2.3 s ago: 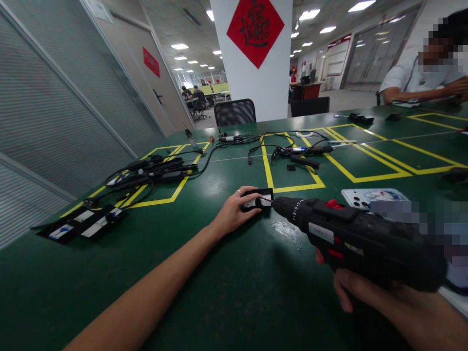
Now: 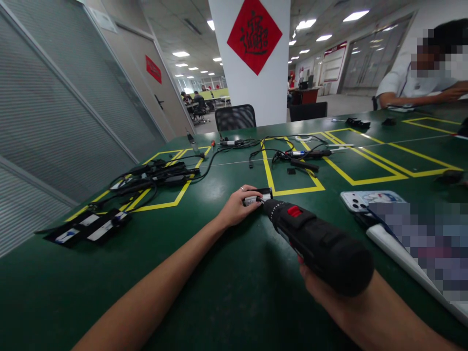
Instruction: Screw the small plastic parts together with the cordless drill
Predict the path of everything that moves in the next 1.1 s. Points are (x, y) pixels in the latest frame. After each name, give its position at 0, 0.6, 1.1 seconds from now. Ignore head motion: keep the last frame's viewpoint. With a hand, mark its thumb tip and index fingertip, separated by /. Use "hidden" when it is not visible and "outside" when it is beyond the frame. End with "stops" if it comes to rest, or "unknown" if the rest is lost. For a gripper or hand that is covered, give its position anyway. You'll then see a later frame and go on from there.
left hand: (260, 203)/(264, 198) (258, 200)/(261, 187) (259, 201)/(262, 186)
right hand: (303, 269)/(298, 214) (305, 269)/(291, 232) (304, 263)/(289, 234)

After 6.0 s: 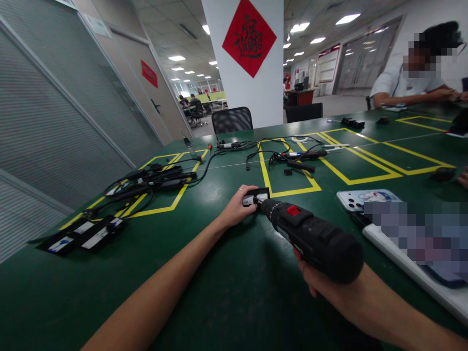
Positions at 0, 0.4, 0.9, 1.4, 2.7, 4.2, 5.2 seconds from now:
right hand: (306, 267)/(295, 248) (304, 267)/(294, 257) (304, 267)/(297, 265) (302, 265)/(297, 260) (306, 264)/(296, 242) (303, 264)/(299, 267) (303, 263)/(298, 262)

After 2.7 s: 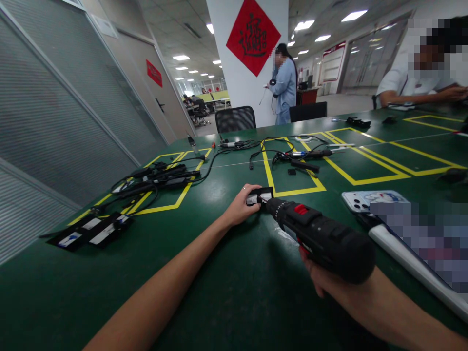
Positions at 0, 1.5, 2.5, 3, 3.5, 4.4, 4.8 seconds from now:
right hand: (312, 265)/(301, 242) (308, 265)/(304, 267) (309, 263)/(303, 262) (309, 261)/(304, 262) (309, 258)/(323, 287) (310, 260)/(323, 287) (310, 264)/(316, 277)

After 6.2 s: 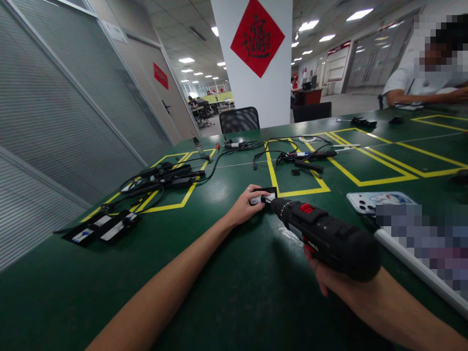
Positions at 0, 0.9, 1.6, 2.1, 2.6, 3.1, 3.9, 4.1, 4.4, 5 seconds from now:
right hand: (314, 266)/(312, 268) (312, 266)/(325, 285) (312, 266)/(325, 283) (313, 261)/(316, 277) (313, 262)/(319, 281) (313, 257)/(322, 283) (315, 263)/(315, 275) (315, 262)/(309, 267) (314, 264)/(316, 275) (312, 263)/(321, 281)

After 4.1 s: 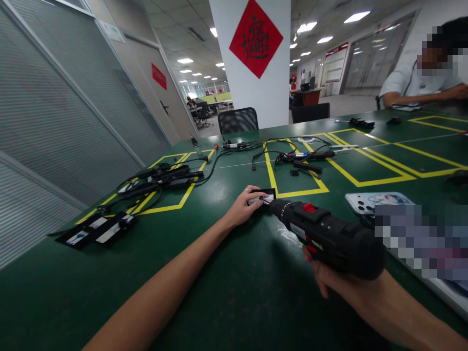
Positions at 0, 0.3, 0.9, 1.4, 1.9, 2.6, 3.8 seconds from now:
right hand: (314, 265)/(308, 269) (313, 266)/(315, 277) (311, 265)/(320, 284) (310, 266)/(318, 283) (310, 265)/(324, 290) (310, 265)/(315, 284) (308, 263)/(304, 261)

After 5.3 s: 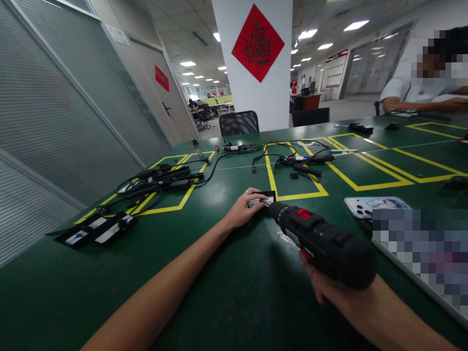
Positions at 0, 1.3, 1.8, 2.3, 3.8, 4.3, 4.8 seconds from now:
right hand: (308, 267)/(321, 299) (307, 261)/(307, 274) (309, 263)/(312, 286) (310, 270)/(325, 294) unknown

